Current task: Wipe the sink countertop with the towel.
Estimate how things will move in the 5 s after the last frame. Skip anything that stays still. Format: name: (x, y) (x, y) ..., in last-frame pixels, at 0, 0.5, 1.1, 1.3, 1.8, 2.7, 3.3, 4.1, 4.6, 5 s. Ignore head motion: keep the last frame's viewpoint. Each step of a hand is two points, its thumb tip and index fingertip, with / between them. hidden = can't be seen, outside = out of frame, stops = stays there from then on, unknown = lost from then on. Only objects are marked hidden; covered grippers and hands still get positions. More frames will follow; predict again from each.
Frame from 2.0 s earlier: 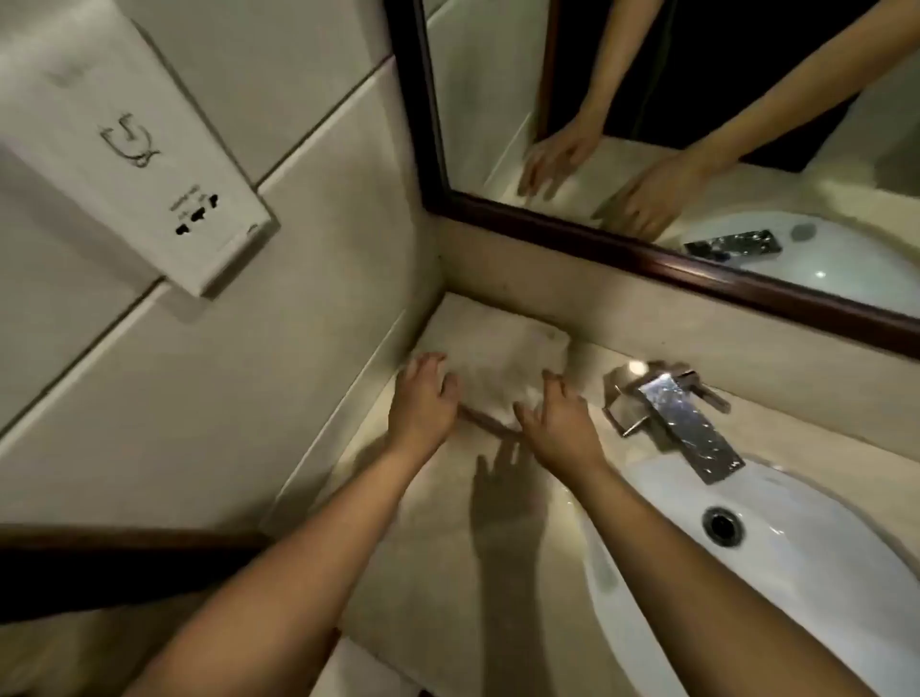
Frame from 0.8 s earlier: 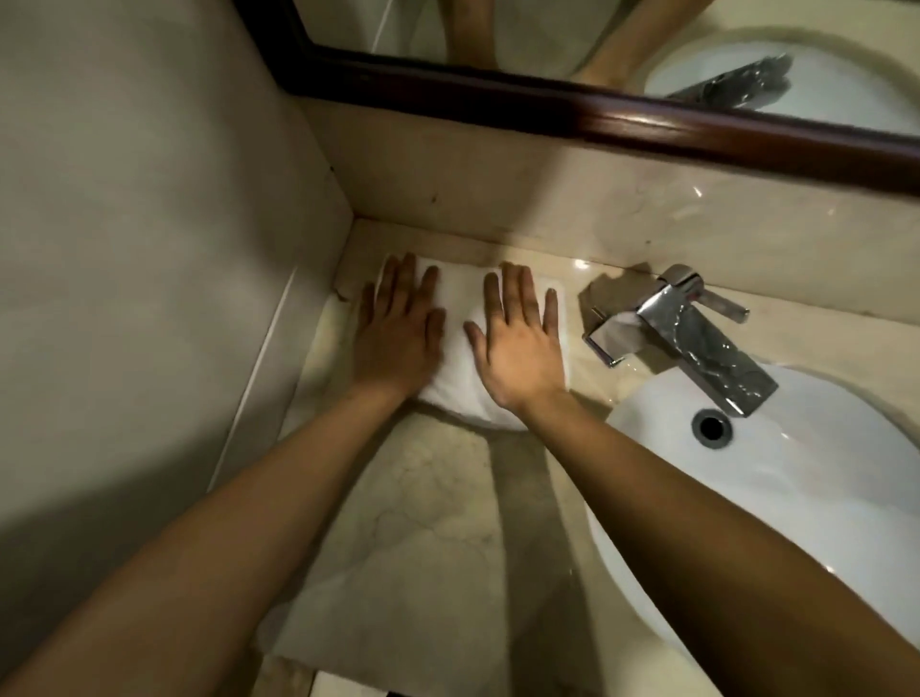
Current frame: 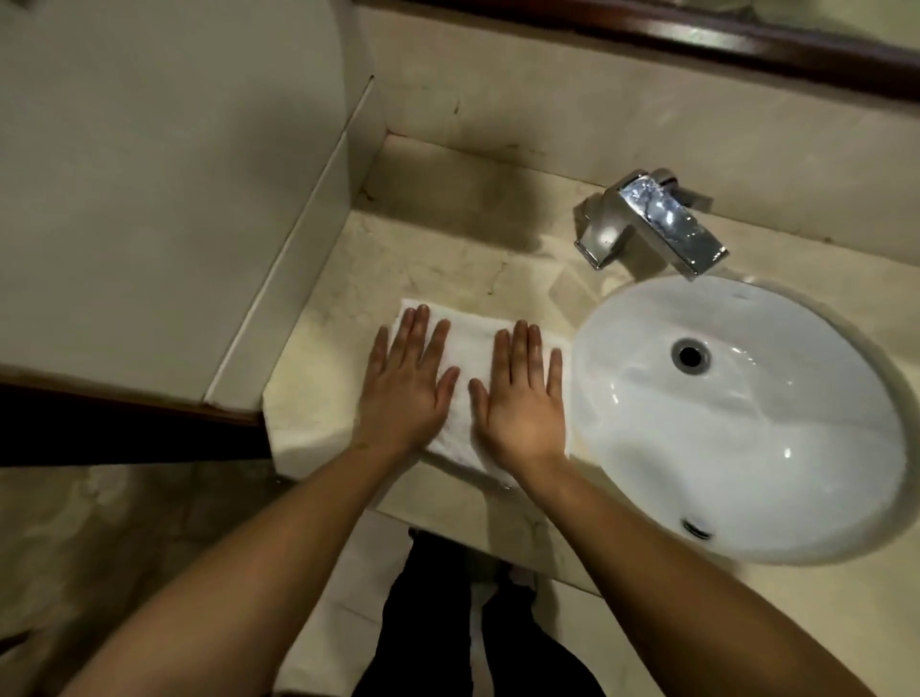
white folded towel: (474, 391) (394, 351) (376, 392) (400, 431) (485, 478) (570, 520) (781, 624) (888, 644) outside outside
left hand: (450, 368)/(435, 320) (375, 324)/(370, 277) (361, 362)/(348, 315) (384, 399)/(368, 350) (481, 446)/(464, 391) (566, 497)/(571, 439) (788, 602)/(798, 541) (909, 642)/(918, 571) outside outside
right hand: (478, 378)/(510, 332) (396, 337)/(424, 292) (382, 382)/(407, 337) (406, 421)/(430, 373) (503, 471)/(527, 421) (590, 521)/(621, 476) (797, 621)/(826, 571) (914, 645)/outside outside outside

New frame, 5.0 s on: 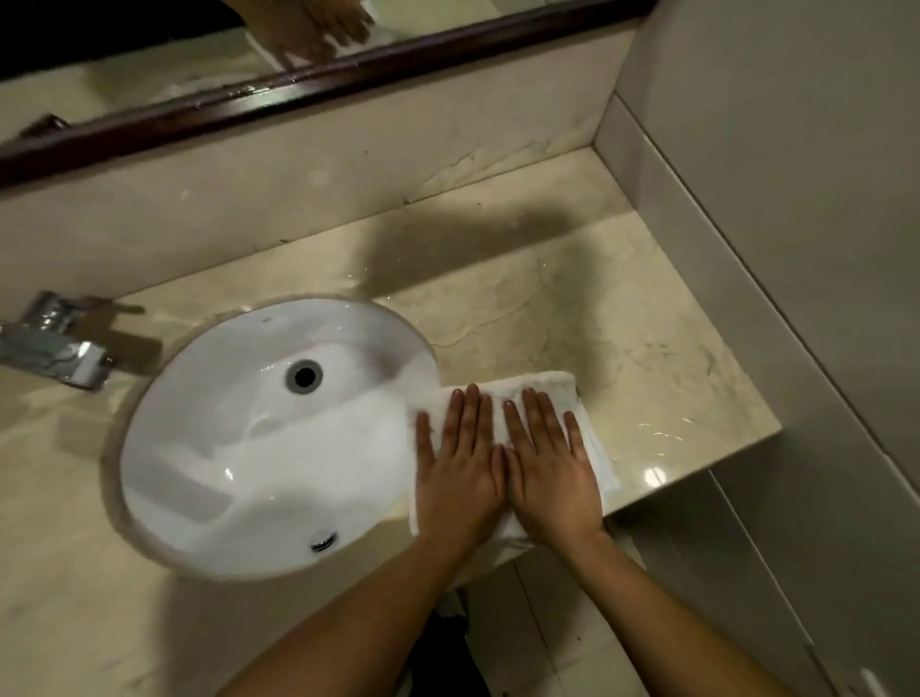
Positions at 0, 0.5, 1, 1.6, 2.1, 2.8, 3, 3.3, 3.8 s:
white folded towel: (506, 457) (491, 345) (485, 292) (484, 305) (446, 251) (421, 257) (390, 265) (347, 279) (262, 305)
left hand: (497, 447)/(481, 399) (482, 333)/(464, 292) (476, 275)/(456, 240) (469, 292)/(447, 257) (434, 237)/(418, 208) (404, 248)/(390, 219) (370, 254)/(355, 228) (320, 271)/(304, 243) (230, 301)/(214, 273)
right hand: (507, 450)/(517, 403) (498, 334)/(499, 298) (489, 276)/(486, 241) (486, 297)/(477, 260) (451, 241)/(442, 208) (425, 250)/(413, 213) (394, 259)/(381, 222) (345, 272)/(335, 236) (259, 299)/(248, 265)

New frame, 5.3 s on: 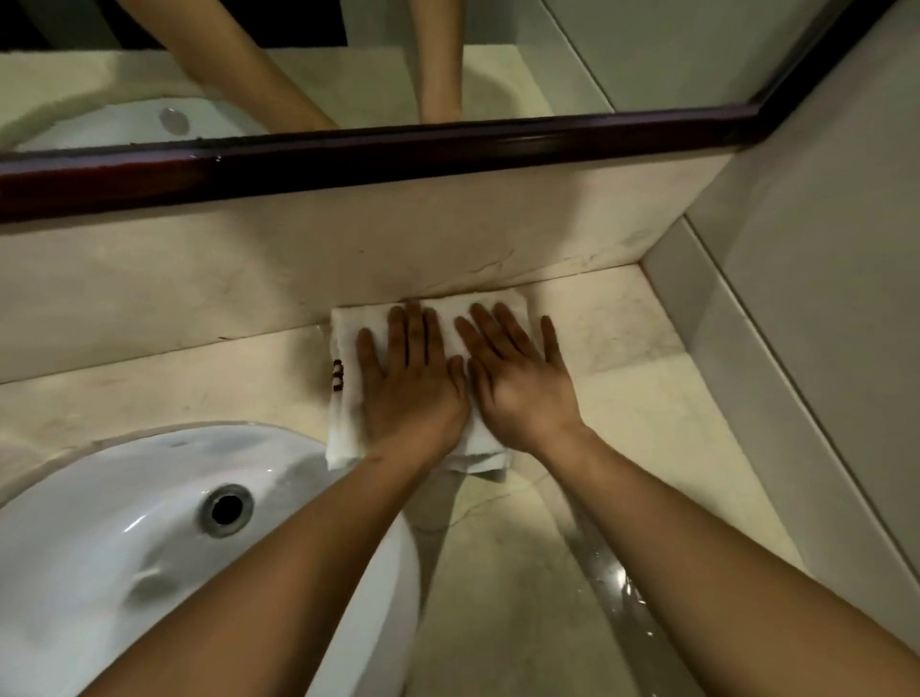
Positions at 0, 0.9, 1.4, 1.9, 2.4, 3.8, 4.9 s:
white folded towel: (434, 382) (549, 348) (564, 351) (577, 339) (597, 369) (630, 403) (687, 532)
left hand: (456, 355)/(424, 307) (554, 329)/(528, 287) (556, 349)/(539, 305) (580, 332)/(559, 289) (602, 368)/(582, 319) (642, 406)/(614, 353) (705, 547)/(677, 476)
right hand: (475, 360)/(466, 323) (563, 324)/(556, 287) (586, 334)/(579, 300) (603, 313)/(590, 280) (618, 352)/(612, 312) (654, 394)/(653, 347) (722, 530)/(719, 467)

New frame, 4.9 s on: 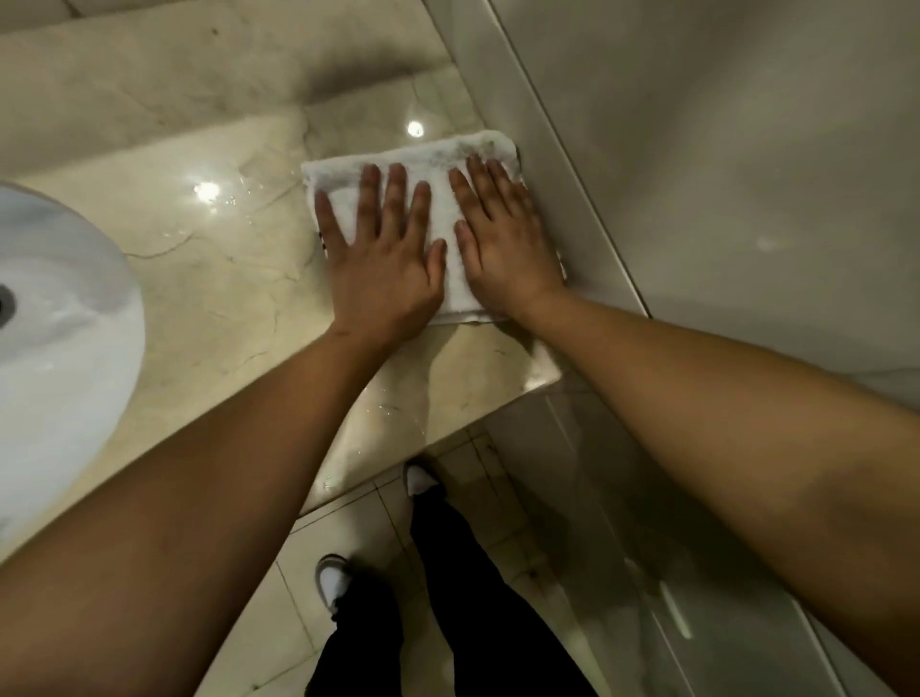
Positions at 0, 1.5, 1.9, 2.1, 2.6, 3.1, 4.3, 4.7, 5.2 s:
white folded towel: (431, 234) (314, 403) (105, 509) (90, 518) (348, 376) (302, 229) (244, 90) (303, 90) (386, 174)
left hand: (439, 238)/(416, 179) (306, 429)/(265, 369) (70, 547)/(28, 482) (61, 554)/(8, 492) (345, 391)/(309, 330) (283, 232)/(250, 172) (237, 72)/(213, 16) (302, 70)/(278, 13) (386, 170)/(368, 114)
right hand: (459, 224)/(463, 169) (338, 389)/(328, 323) (113, 499)/(108, 420) (110, 504)/(92, 430) (375, 363)/(360, 298) (315, 211)/(309, 150) (258, 66)/(248, 5) (321, 67)/(315, 8) (409, 165)/(409, 111)

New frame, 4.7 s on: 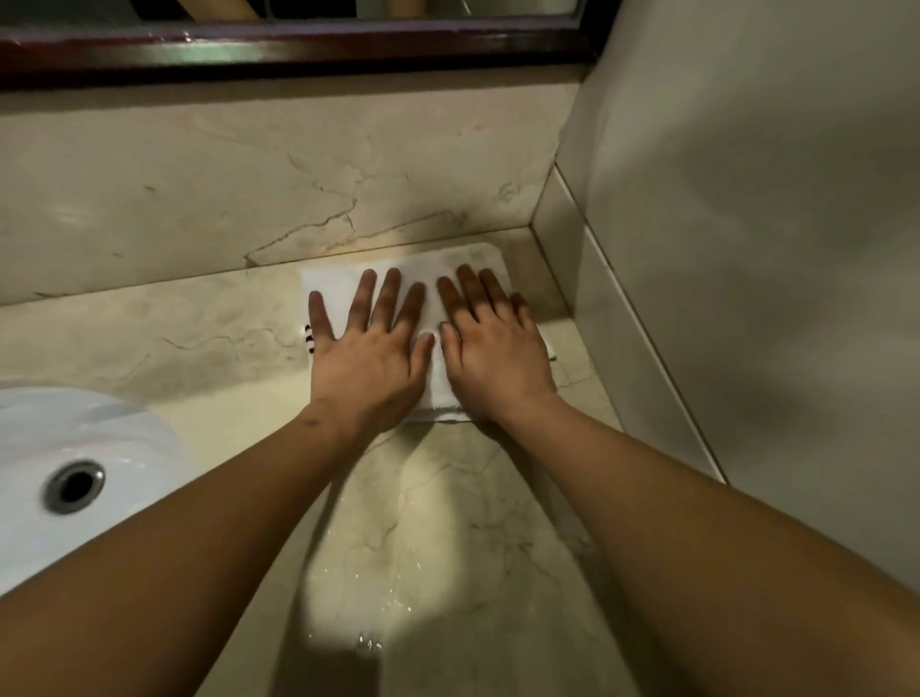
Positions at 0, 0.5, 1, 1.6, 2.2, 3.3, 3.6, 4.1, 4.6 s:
white folded towel: (424, 338) (494, 432) (482, 474) (320, 630) outside outside outside outside outside
left hand: (428, 327)/(417, 276) (496, 435)/(484, 370) (468, 487)/(456, 420) (290, 675)/(275, 583) outside outside outside outside outside
right hand: (446, 321)/(450, 271) (520, 428)/(526, 370) (497, 463)/(508, 406) (347, 640)/(356, 544) outside outside outside outside outside

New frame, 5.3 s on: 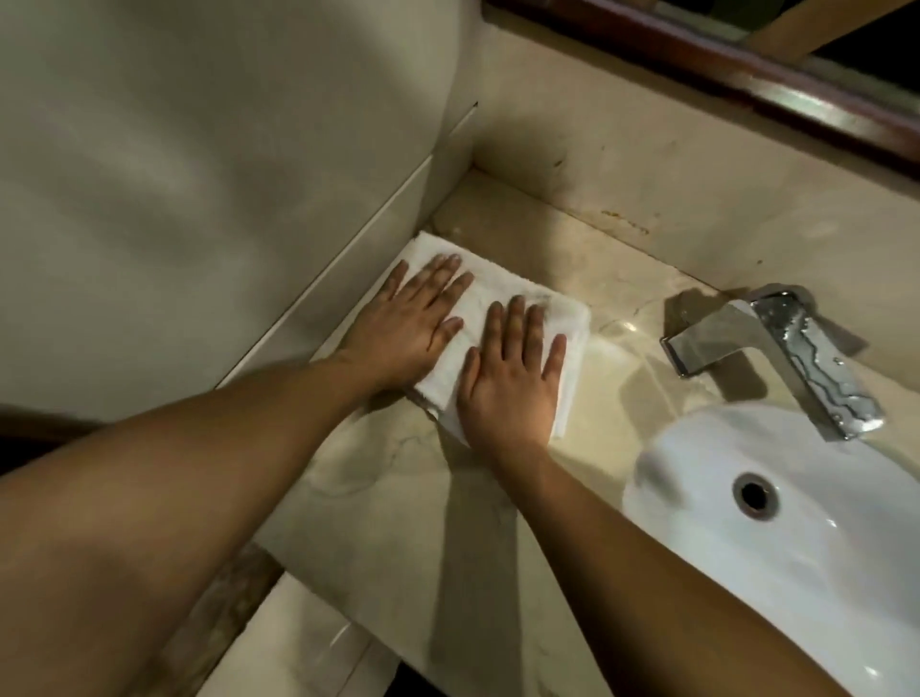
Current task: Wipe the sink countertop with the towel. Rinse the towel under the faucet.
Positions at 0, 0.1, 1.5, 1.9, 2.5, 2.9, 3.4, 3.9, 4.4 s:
white folded towel: (474, 338) (452, 376) (525, 320) (554, 361) (577, 309) (549, 378) (535, 435) (531, 435) (618, 467)
left hand: (457, 319)/(462, 272) (434, 354)/(440, 303) (535, 291)/(528, 244) (566, 335)/(562, 282) (584, 279)/(579, 236) (554, 355)/(546, 300) (537, 412)/(527, 362) (542, 419)/(535, 382) (709, 361)/(597, 373)
right hand: (475, 344)/(506, 301) (455, 384)/(485, 338) (548, 327)/(569, 285) (573, 375)/(606, 334) (593, 318)/(624, 282) (565, 400)/(597, 360) (584, 428)/(597, 404) (602, 405)/(627, 379) (709, 504)/(715, 484)

